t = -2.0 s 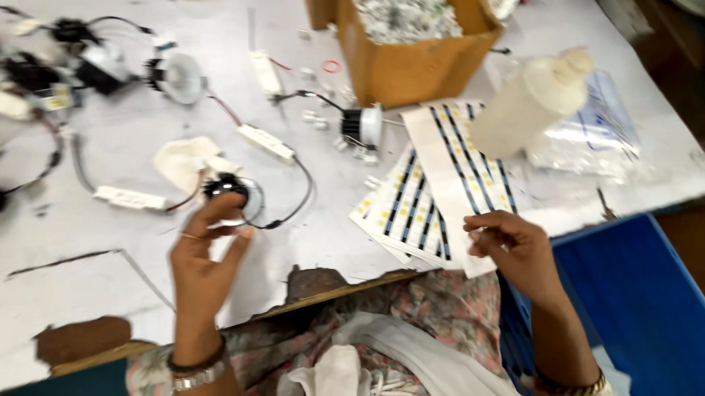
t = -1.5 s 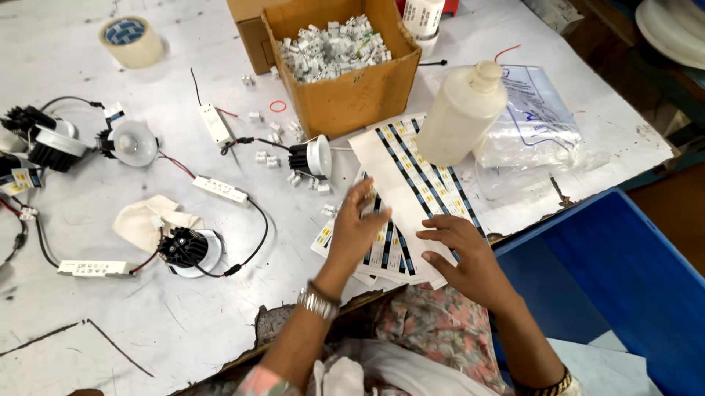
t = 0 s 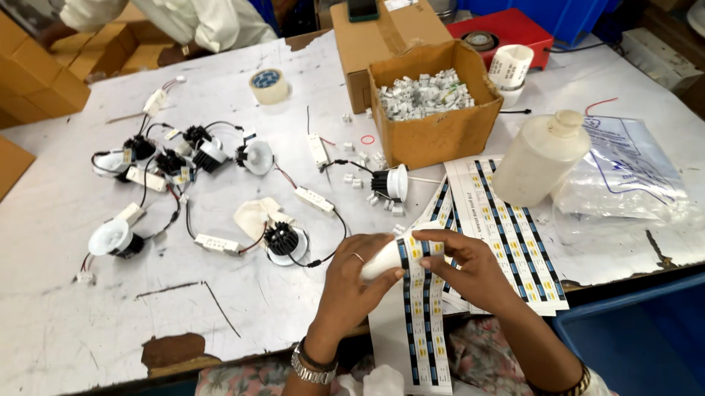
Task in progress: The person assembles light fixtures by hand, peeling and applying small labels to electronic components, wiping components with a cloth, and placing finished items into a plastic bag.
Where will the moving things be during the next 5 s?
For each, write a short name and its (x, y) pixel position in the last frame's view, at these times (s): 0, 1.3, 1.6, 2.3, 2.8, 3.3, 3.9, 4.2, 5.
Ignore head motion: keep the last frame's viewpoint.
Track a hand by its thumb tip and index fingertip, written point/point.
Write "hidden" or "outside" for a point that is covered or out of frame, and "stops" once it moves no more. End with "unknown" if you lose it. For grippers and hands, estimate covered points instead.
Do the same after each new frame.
partly used white label sheet: (408, 308) (407, 337) (404, 339) (399, 336) (401, 321) (384, 274) (381, 285) (395, 251) (494, 243)
small blue, white and yellow label: hidden hidden hidden hidden (416, 271) (488, 275) (425, 267) (483, 257) (555, 251)
left hand: (400, 274)/(390, 236) (398, 275)/(399, 266) (400, 268)/(398, 264) (384, 262)/(386, 264) (376, 246)/(377, 248) (440, 193)/(433, 192) (364, 266)/(356, 229) (382, 235)/(391, 218) (463, 225)/(460, 205)
right hand: (424, 265)/(416, 238) (411, 267)/(407, 257) (409, 264)/(411, 257) (403, 260)/(397, 253) (431, 277)/(430, 273) (504, 276)/(511, 272) (440, 276)/(445, 264) (497, 273)/(510, 257) (554, 277)/(578, 260)

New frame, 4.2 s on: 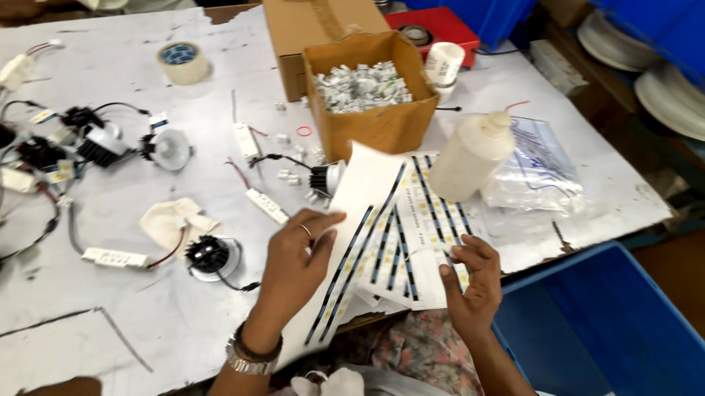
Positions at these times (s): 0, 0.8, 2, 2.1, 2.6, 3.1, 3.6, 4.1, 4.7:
black finned downlight with cable and white driver: (210, 256) (210, 256) (210, 256) (207, 251) (221, 246) (219, 252) stops
partly used white label sheet: (344, 251) (437, 233) stops
small blue, white and yellow label: (430, 251) (493, 242) (260, 235) (266, 241) (273, 248) (242, 269) (240, 270) (238, 271) (244, 272)
left hand: (330, 234)/(339, 216) (407, 216)/(404, 196) (245, 286)/(240, 278) (247, 276)/(243, 278) (250, 270)/(256, 264) (247, 282)/(244, 274) (232, 278)/(243, 280) stops
right hand: (443, 266)/(456, 251) (492, 267)/(513, 250) (276, 240)/(275, 237) (277, 242)/(276, 240) (277, 252)/(278, 250) (256, 260)/(258, 259) stops

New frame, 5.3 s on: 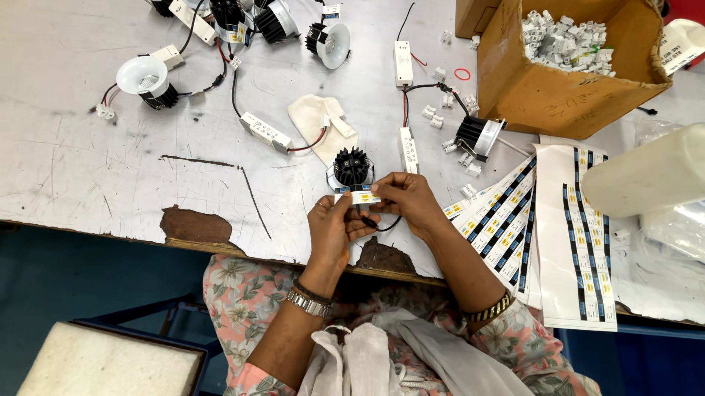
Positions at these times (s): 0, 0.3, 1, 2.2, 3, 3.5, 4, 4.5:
small blue, white and yellow label: (359, 195) (362, 195) (372, 197) (376, 195) (377, 194) (372, 193) (372, 197) (377, 199)
left hand: (347, 192)/(352, 201) (353, 195)/(345, 196) (360, 191)/(368, 201) (364, 188)/(372, 200) (368, 192)/(373, 204) (368, 196)/(376, 201) (379, 200)/(383, 211) (381, 176)/(358, 142)
right hand: (374, 188)/(374, 190) (375, 188)/(374, 190) (375, 191)/(375, 193) (377, 194)/(389, 169) (384, 180)/(377, 168) (380, 195)/(372, 183) (382, 191)/(375, 185) (337, 83)/(337, 77)

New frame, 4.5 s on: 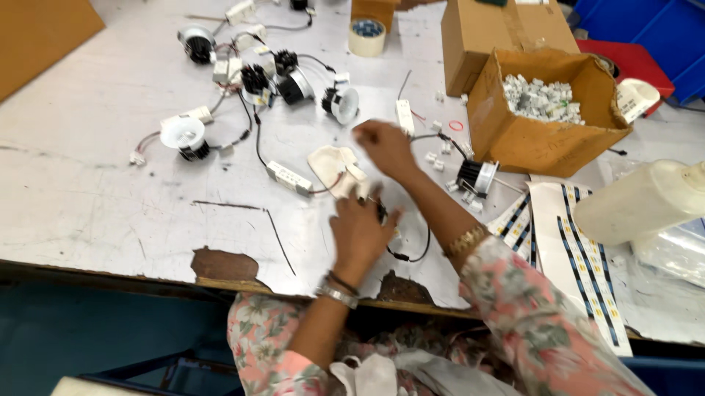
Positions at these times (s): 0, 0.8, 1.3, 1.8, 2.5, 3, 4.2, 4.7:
white wiping cloth: (334, 168) (460, 215) (534, 268) (535, 229) (479, 204) (474, 250) (448, 276) (485, 282)
left hand: (398, 215)/(377, 186) (404, 204)/(386, 174) (501, 284)/(512, 245) (467, 217)/(472, 209) (467, 239)/(465, 234) (453, 228)/(471, 238) (414, 281)/(405, 278) (467, 271)/(481, 265)
right hand: (357, 137)/(356, 132) (488, 164)/(474, 168) (539, 207)/(529, 209) (570, 210)/(563, 207) (458, 279)/(453, 248) (497, 280)/(492, 244) (481, 259)/(473, 230) (483, 296)/(473, 263)

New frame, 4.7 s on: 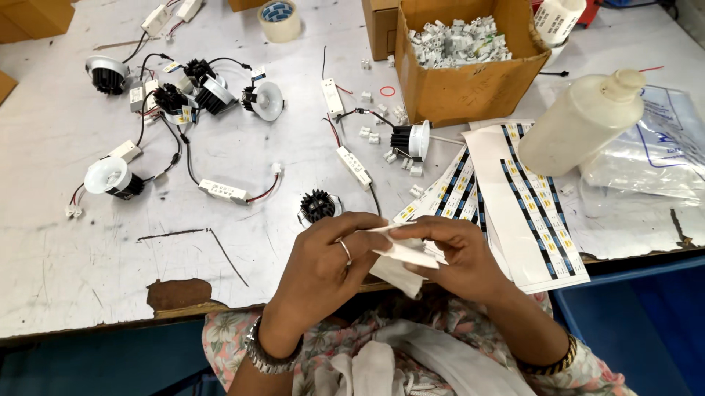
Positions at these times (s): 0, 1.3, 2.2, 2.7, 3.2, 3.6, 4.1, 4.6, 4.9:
white wiping cloth: (401, 255) (406, 240) (379, 249) (371, 290) (368, 291) (469, 204) (624, 70) (628, 74) outside
translucent white plastic bottle: (579, 124) (579, 124) (579, 124) (579, 124) (579, 124) (579, 124) (584, 120) (579, 126) (637, 109)
left hand: (375, 251)/(383, 242) (374, 241)/(355, 188) (359, 250)/(354, 236) (365, 265)/(374, 227) (310, 216)/(303, 192) (266, 258)/(262, 247) (282, 249)/(279, 241) (312, 240)/(312, 235) (317, 245)/(315, 240)
right hand: (407, 268)/(395, 236) (416, 203)/(429, 142) (389, 263)/(386, 196) (372, 274)/(374, 274) (405, 263)/(385, 263) outside (629, 93)/(642, 73) (576, 119)/(649, 83) (690, 115)/outside

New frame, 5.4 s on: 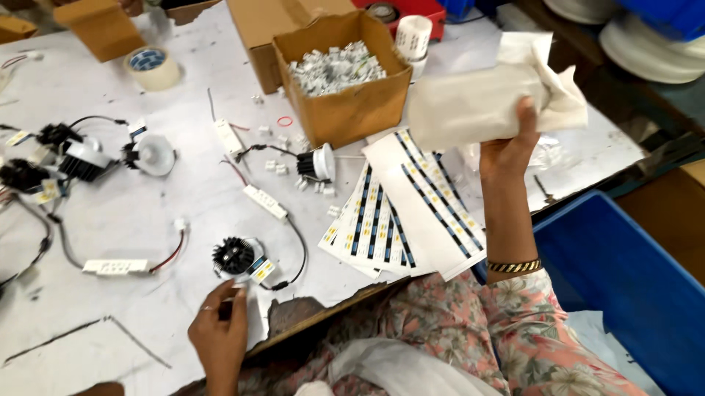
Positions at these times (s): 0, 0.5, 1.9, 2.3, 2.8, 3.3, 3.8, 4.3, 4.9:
black finned downlight with cable and white driver: (235, 257) (235, 257) (268, 275) (271, 277) (274, 278) (277, 280) (275, 280) (272, 280) hidden
white wiping cloth: (551, 82) (459, 88) (264, 253) (248, 258) (256, 266) (274, 251) (255, 253) (268, 256) (261, 261)
translucent white plastic bottle: (479, 106) (436, 133) (432, 140) stops
left hand: (239, 292)/(231, 283) (222, 281)/(175, 262) (281, 271)/(271, 255) (290, 279)/(274, 259) (286, 275)/(268, 250) (285, 274)/(263, 256) (288, 277)/(271, 255) (279, 277)/(260, 257) (281, 273)/(256, 255)
right hand: (530, 101)/(528, 81) (441, 126)/(476, 98) (264, 289)/(239, 249) (270, 302)/(230, 269) (287, 303)/(251, 278) (298, 298)/(287, 268) (278, 307)/(251, 273) (295, 294)/(275, 270) (281, 297)/(261, 281)

